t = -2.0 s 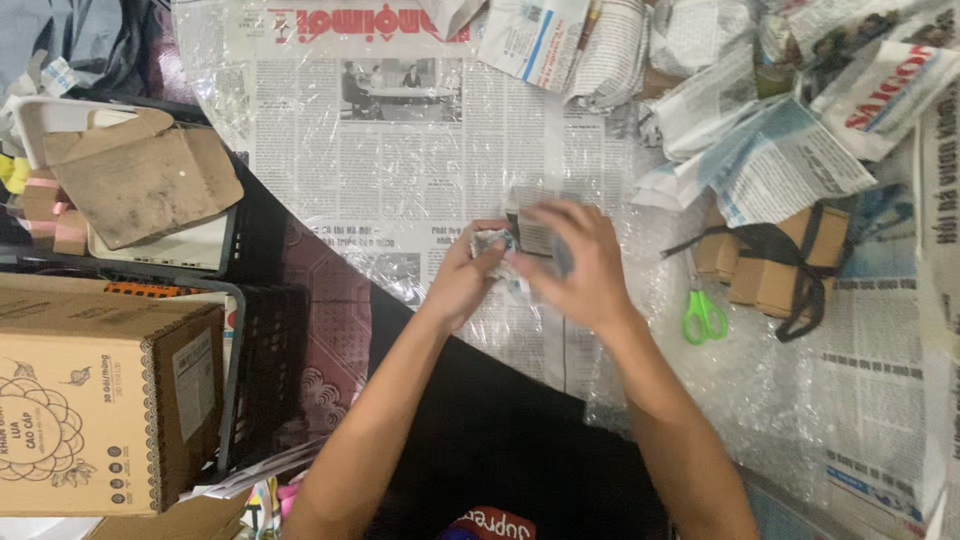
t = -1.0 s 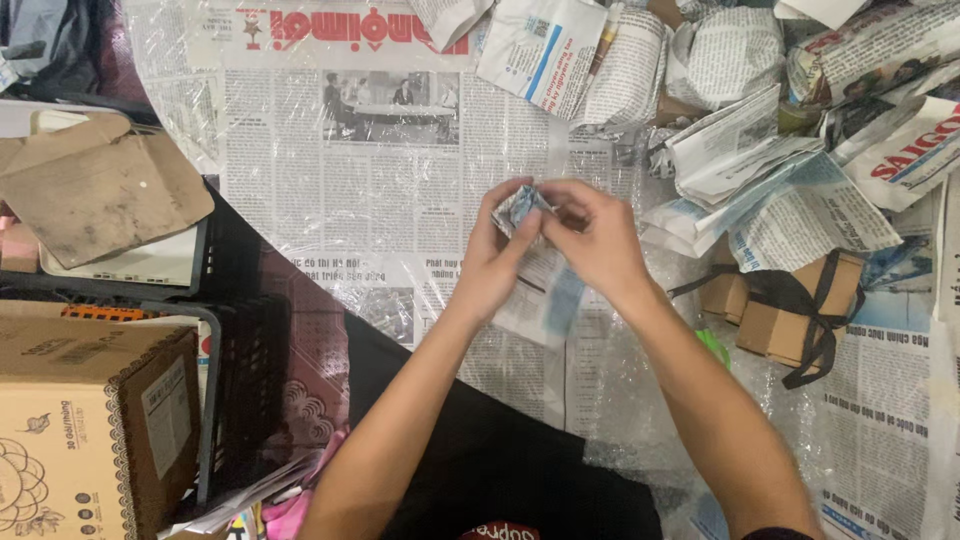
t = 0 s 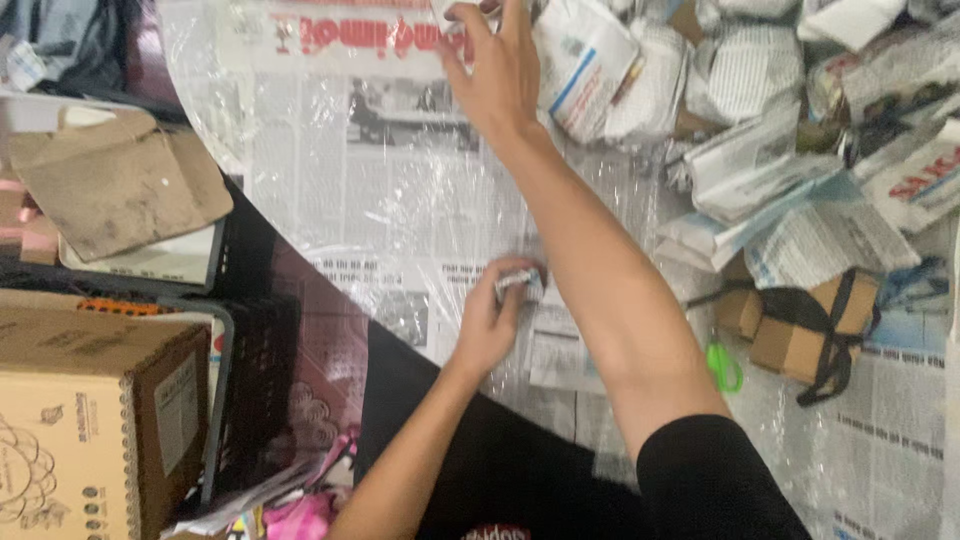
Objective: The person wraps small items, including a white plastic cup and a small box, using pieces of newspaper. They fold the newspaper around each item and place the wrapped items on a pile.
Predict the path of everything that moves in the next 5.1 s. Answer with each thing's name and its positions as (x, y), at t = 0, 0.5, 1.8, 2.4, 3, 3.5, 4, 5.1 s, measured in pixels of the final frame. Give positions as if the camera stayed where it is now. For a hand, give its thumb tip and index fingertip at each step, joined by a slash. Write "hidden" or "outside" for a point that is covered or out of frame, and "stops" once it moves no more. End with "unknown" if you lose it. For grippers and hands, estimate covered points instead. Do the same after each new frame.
small newspaper-wrapped item: (518, 285) (511, 280) (540, 364) (552, 345) (557, 352) (556, 355) (554, 346) (557, 354)
newspaper piece with Saigon heading: (473, 18) (486, 95) (576, 313) (577, 308) (529, 301) (561, 316) (563, 307) (572, 328)
left hand: (517, 282)/(528, 260) (512, 278)/(521, 257) (537, 353)/(526, 338) (543, 354)/(530, 321) (547, 360)/(533, 338) (545, 360)/(530, 345) (539, 352)/(521, 339) (533, 368)/(525, 344)
right hand: (445, 52)/(457, 19) (531, 182)/(554, 165) (559, 375)/(571, 371) (552, 358)/(581, 340) (562, 375)/(568, 339) (568, 376)/(584, 347) (570, 375)/(571, 349) (557, 358)/(566, 362)

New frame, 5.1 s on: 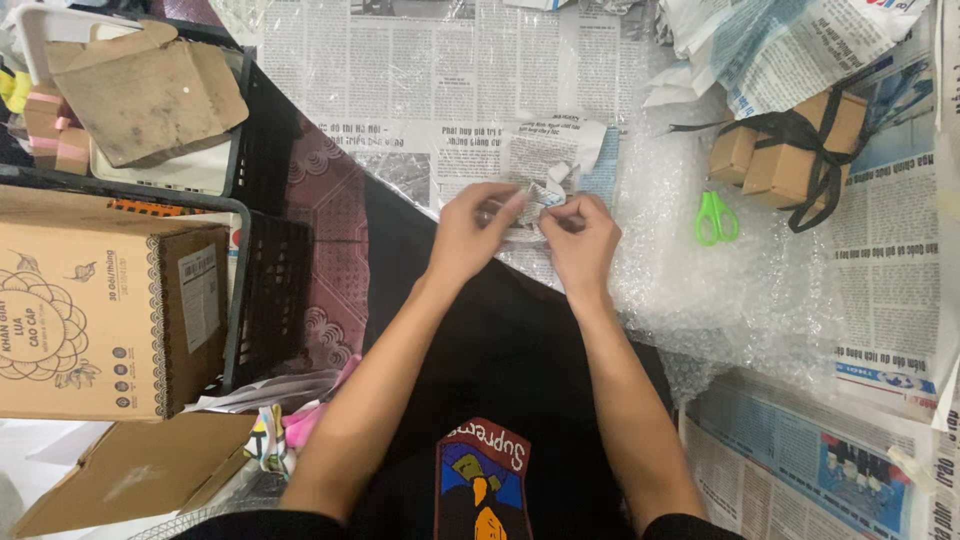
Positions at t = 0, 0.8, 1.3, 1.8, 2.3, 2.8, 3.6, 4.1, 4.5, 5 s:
small newspaper-wrapped item: (543, 199) (548, 211) (535, 225) (556, 224) (547, 227) (539, 225) (529, 239) (520, 257) (508, 260) (524, 251)
newspaper piece with Saigon heading: (552, 159) (557, 169) (547, 176) (552, 186) (554, 186) (581, 174) (559, 187) (520, 257) (508, 260) (524, 251)
left hand: (519, 200)/(513, 187) (531, 235)/(539, 217) (527, 238)/(514, 205) (508, 269)/(516, 217) (530, 252)/(532, 227) (519, 239)/(530, 221) (529, 240)/(533, 224) (494, 218)/(505, 224) (486, 222)/(515, 221) (467, 195)/(504, 233)
right hand: (545, 214)/(554, 215) (546, 227)/(558, 237) (536, 236)/(547, 241) (549, 231)/(576, 222) (550, 239)/(576, 239) (545, 238)/(570, 239) (536, 244)/(561, 231) (512, 262)/(519, 221) (512, 284)/(519, 256) (517, 271)/(520, 251)

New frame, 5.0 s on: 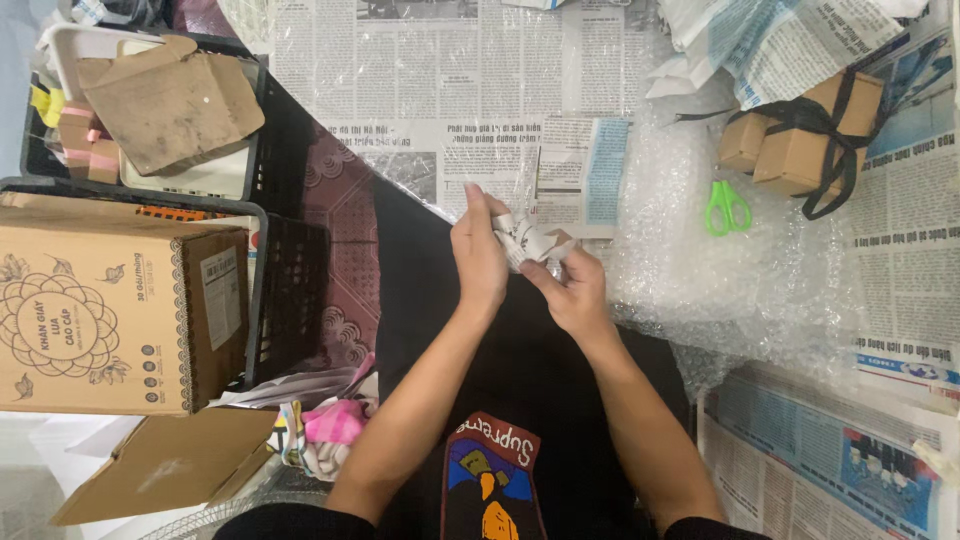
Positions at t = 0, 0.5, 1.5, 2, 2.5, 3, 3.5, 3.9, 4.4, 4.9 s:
small newspaper-wrapped item: (528, 245) (542, 246) (551, 251) (559, 265) (547, 292) (521, 304) (556, 269) (565, 274) (552, 290) (563, 236)
newspaper piece with Saigon heading: (528, 245) (546, 246) (570, 248) (575, 259) (556, 293) (521, 304) (556, 269) (565, 274) (552, 290) (563, 236)
left hand: (469, 190)/(508, 227) (484, 192)/(514, 240) (473, 215)/(469, 167) (528, 258)/(544, 237) (532, 269)/(561, 263) (530, 283)/(537, 286) (587, 267)/(574, 240) (606, 339)/(588, 213) (567, 324)/(583, 257) (593, 260)/(597, 199)
right hand: (521, 265)/(524, 244) (530, 269)/(543, 232) (552, 285)/(565, 252) (560, 301)/(568, 269) (553, 311)/(554, 279) (538, 310)/(539, 273) (593, 300)/(556, 261) (586, 266)/(548, 259) (597, 264)/(554, 257) (600, 218)/(568, 200)

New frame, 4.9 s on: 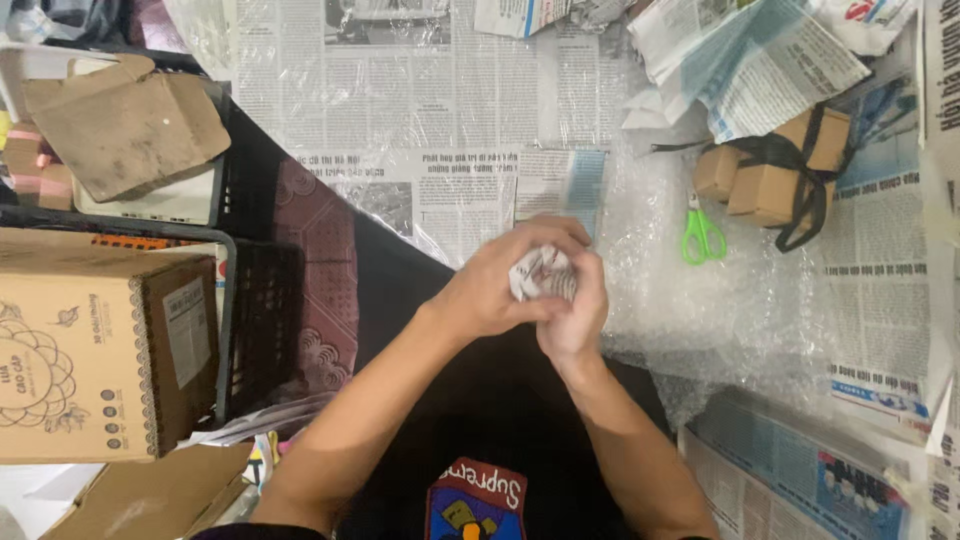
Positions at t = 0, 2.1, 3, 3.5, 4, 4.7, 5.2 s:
white cup: hidden hidden outside outside (456, 112) (490, 194) (493, 194)
bunch of blue-and-white newspaper pieces: (765, 67) (765, 67) (765, 67) (765, 67) (765, 67) (624, 120) (585, 145)
left hand: (574, 310)/(577, 248) outside outside outside (481, 156)/(459, 136) (509, 232)/(490, 203) (550, 166)/(542, 110)
right hand: (581, 252)/(548, 232) outside outside unknown

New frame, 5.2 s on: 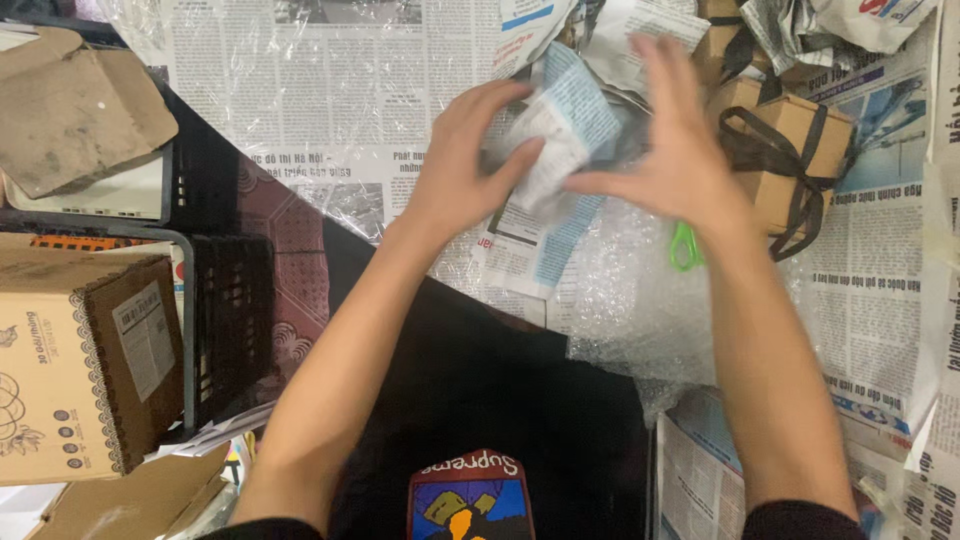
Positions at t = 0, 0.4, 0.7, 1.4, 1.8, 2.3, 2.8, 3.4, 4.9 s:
bunch of blue-and-white newspaper pieces: (567, 127) (586, 88) (708, 52) (745, 130) (731, 140) (750, 154) (738, 176) (693, 213) (782, 66)
newspaper piece with blue stripe and red text: (525, 30) (521, 27) (495, 10) (602, 156) (591, 139) (613, 157) (623, 256) (624, 260) hidden
left hand: (531, 158)/(521, 93) (522, 81)/(509, 22) (522, 46)/outside (621, 130)/(638, 118) (622, 203)/(620, 126) (614, 219)/(619, 148) (618, 279)/(628, 247) (620, 266)/(655, 190) (557, 323)/(565, 295)
right hand: (573, 187)/(639, 40) (601, 132)/(612, 91) (682, 105)/(710, 84) (675, 183)/(699, 134) (723, 165)/(714, 133) (747, 171)/(755, 141) (717, 198)/(743, 163) (670, 263)/(718, 186) (812, 113)/(829, 91)

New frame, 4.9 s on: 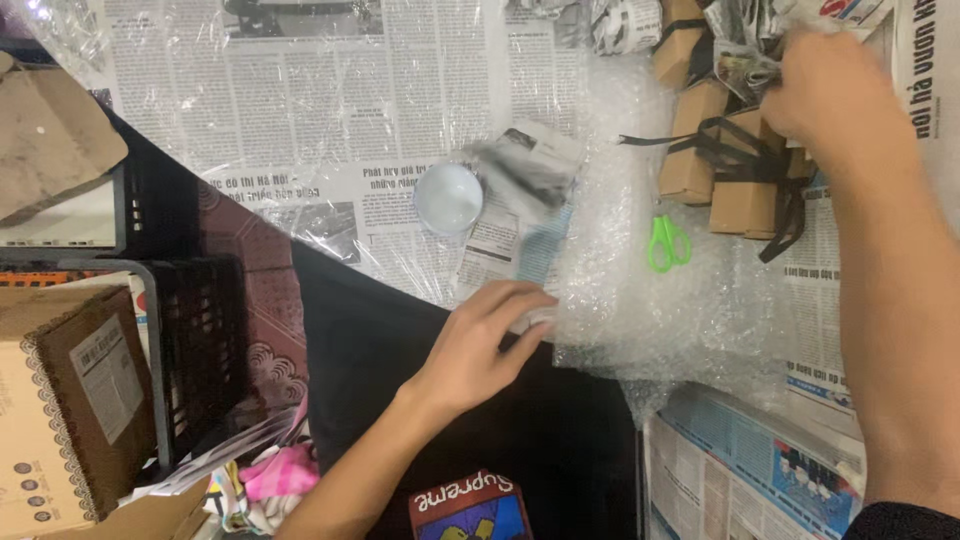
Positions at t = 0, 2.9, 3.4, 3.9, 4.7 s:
bunch of blue-and-white newspaper pieces: (758, 52) (791, 65) stops
black-and-white newspaper piece: (525, 172) (346, 191) (337, 178) (362, 183) (485, 311)
left hand: (544, 331)/(551, 303) (330, 233)/(313, 243) (327, 228)/(295, 222) (356, 272)/(341, 281) (421, 363)/(418, 357)

